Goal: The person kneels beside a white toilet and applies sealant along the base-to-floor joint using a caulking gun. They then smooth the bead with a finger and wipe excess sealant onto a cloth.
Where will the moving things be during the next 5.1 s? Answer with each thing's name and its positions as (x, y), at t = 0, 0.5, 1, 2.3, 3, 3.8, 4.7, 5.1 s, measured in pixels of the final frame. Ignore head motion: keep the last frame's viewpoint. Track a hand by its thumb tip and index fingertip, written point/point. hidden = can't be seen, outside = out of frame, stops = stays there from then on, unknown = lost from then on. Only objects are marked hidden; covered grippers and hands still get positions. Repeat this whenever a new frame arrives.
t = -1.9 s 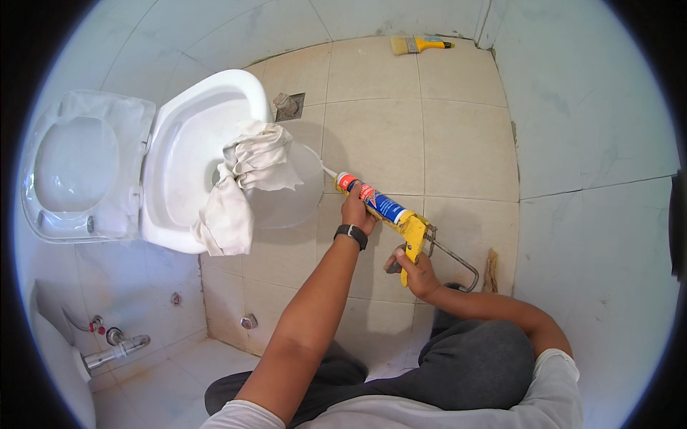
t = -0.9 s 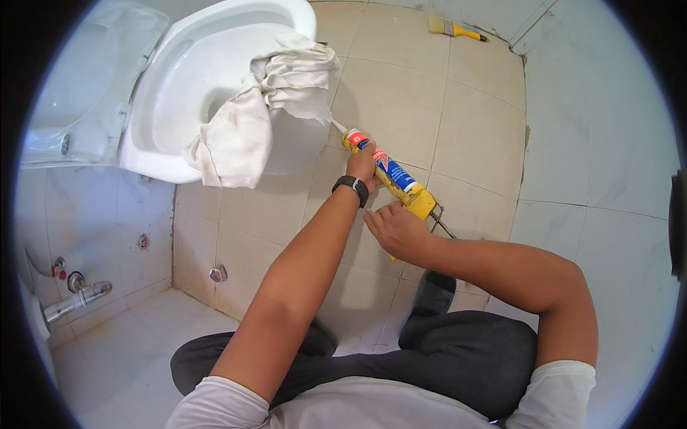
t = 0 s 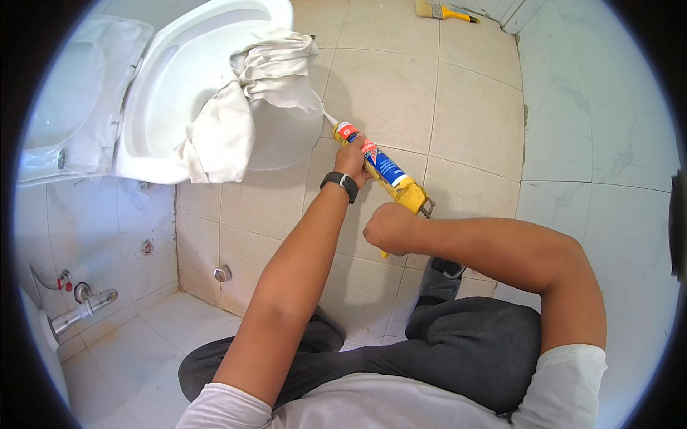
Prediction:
yellow caulking gun with sealant cartridge: (391, 172) (386, 175) (382, 179) (378, 181) (377, 182) (449, 119) (455, 95) (458, 96)
left hand: (361, 133)/(367, 141) (362, 136)/(366, 146) (360, 140)/(364, 150) (360, 145)/(362, 156) (362, 153)/(359, 166) (439, 80)/(431, 89) (247, 237)/(230, 230) (214, 236)/(210, 237)
right hand: (394, 243)/(388, 238) (388, 245)/(384, 242) (379, 252)/(377, 248) (368, 256)/(363, 252) (355, 259)/(346, 249) (459, 88)/(464, 74) (454, 100)/(462, 87) (473, 138)/(463, 122)

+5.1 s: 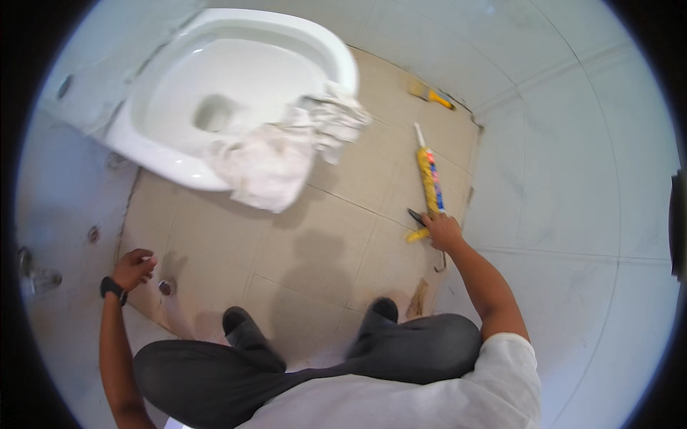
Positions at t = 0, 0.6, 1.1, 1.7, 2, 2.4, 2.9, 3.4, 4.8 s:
yellow caulking gun with sealant cartridge: (433, 193) (430, 184) (427, 186) (364, 194) stops
small cardboard tissue roll: (167, 286) (167, 286) (167, 286) (167, 286) (167, 286) (167, 286) (167, 286) (167, 286) (161, 258)
left hand: (155, 259)/(152, 256) (147, 268)/(144, 270) (148, 268)/(148, 271) (167, 206)/(172, 213) (150, 197)/(157, 199) (131, 255)/(131, 258) (164, 280)/(138, 287) (167, 275)/(142, 282) (163, 261)/(141, 256)
right hand: (434, 238)/(430, 220) (430, 231)/(428, 213) (422, 237)/(425, 219) (208, 296)/(212, 293) (194, 290)/(206, 287) (199, 198)/(200, 190) (165, 156)/(158, 136) (172, 158)/(161, 136) (178, 239)/(167, 227)

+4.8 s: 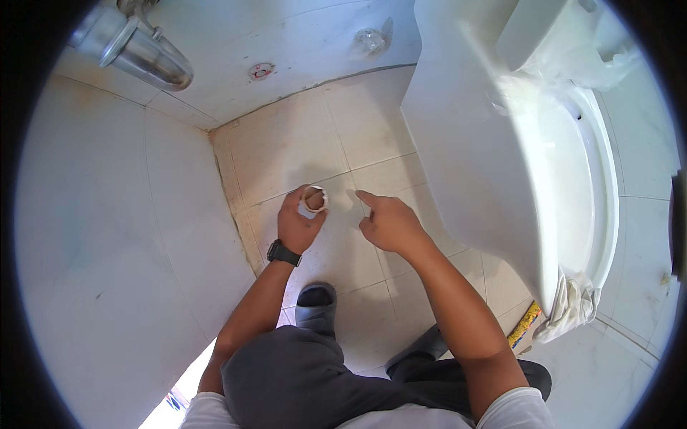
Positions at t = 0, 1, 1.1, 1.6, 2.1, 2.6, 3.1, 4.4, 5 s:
small cardboard tissue roll: (313, 199) (337, 215) (332, 212) (336, 219) (331, 221) (332, 221) (332, 219) (346, 220) (341, 223)
left hand: (323, 212)/(306, 186) (340, 229)/(332, 200) (337, 226)/(329, 198) (342, 234)/(333, 207) (338, 239)/(327, 210) (338, 239)/(329, 210) (341, 237)/(331, 207) (351, 237)/(345, 206) (347, 238)/(340, 210)
right hand: (371, 223)/(366, 199) (362, 266)/(356, 242) (370, 259)/(366, 238) (400, 154)/(405, 134) (398, 125)/(407, 104) (403, 148)/(403, 131) (408, 174)/(409, 154) (364, 259)/(356, 220) (383, 280)/(370, 257)

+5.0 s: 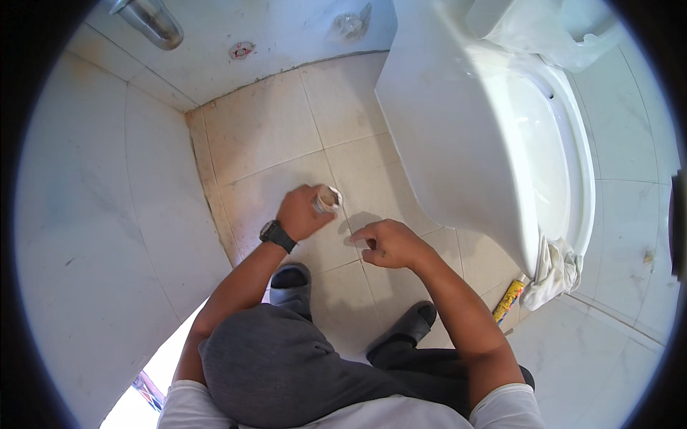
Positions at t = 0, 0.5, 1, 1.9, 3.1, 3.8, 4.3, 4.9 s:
small cardboard tissue roll: (326, 199) (323, 193) (318, 194) (320, 195) (327, 198) (319, 197) (316, 175) (316, 176)
left hand: (332, 215)/(324, 187) (331, 209)/(320, 181) (327, 209)/(315, 183) (328, 210)/(317, 184) (326, 212)/(325, 182) (321, 211)/(318, 183) (326, 189)/(315, 163) (327, 194)/(321, 170)
right hand: (369, 254)/(355, 232) (396, 173)/(396, 140) (398, 160)/(399, 128) (395, 188)/(400, 174) (327, 244)/(329, 195) (339, 250)/(336, 223) (419, 275)/(418, 259) (390, 267)/(391, 253)

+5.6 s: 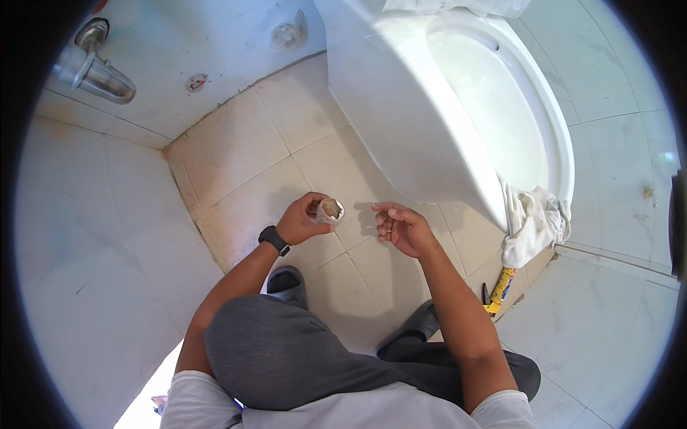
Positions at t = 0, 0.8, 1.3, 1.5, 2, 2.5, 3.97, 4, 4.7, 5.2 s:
small cardboard tissue roll: (330, 211) (314, 199) (312, 201) (313, 200) (316, 201) (318, 204) (334, 229) (334, 229) (324, 211) (322, 207)
left hand: (331, 228)/(329, 199) (316, 212)/(314, 188) (315, 215)/(312, 189) (315, 214)/(313, 188) (318, 215)/(316, 189) (320, 217)/(319, 193) (315, 216)/(342, 221) (316, 217)/(343, 223) (302, 205)/(330, 202) (302, 206)/(327, 196)
right hand: (389, 213)/(376, 211) (382, 184)/(380, 161) (378, 171)/(378, 147) (378, 174)/(381, 150) (383, 196)/(387, 168) (388, 213)/(395, 186) (382, 256)/(351, 232) (385, 254)/(352, 234) (401, 254)/(384, 242) (386, 242)/(366, 221)

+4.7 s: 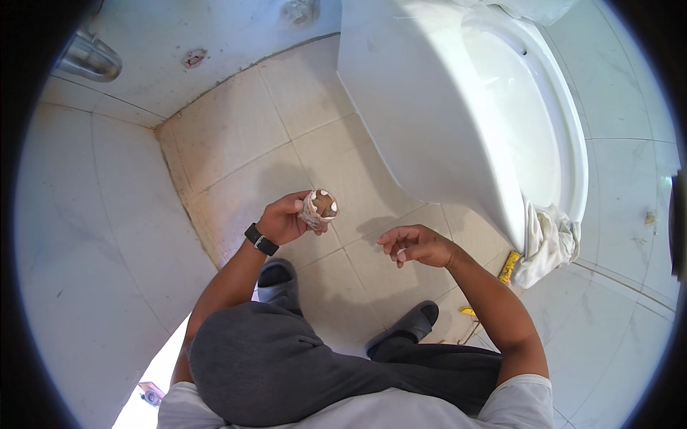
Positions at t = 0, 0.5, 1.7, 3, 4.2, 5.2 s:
small cardboard tissue roll: (320, 207) (318, 201) (315, 201) (392, 288) (395, 287) (423, 269)
left hand: (296, 199)/(327, 197) (297, 200)/(324, 190) (293, 201)/(321, 192) (395, 277)/(389, 279) (399, 277)/(391, 283) (426, 259)/(421, 260)
right hand: (399, 257)/(382, 243) (385, 246)/(365, 220) (402, 252)/(403, 244) (462, 197)/(462, 172) (462, 214)/(456, 180) (477, 260)/(470, 233)

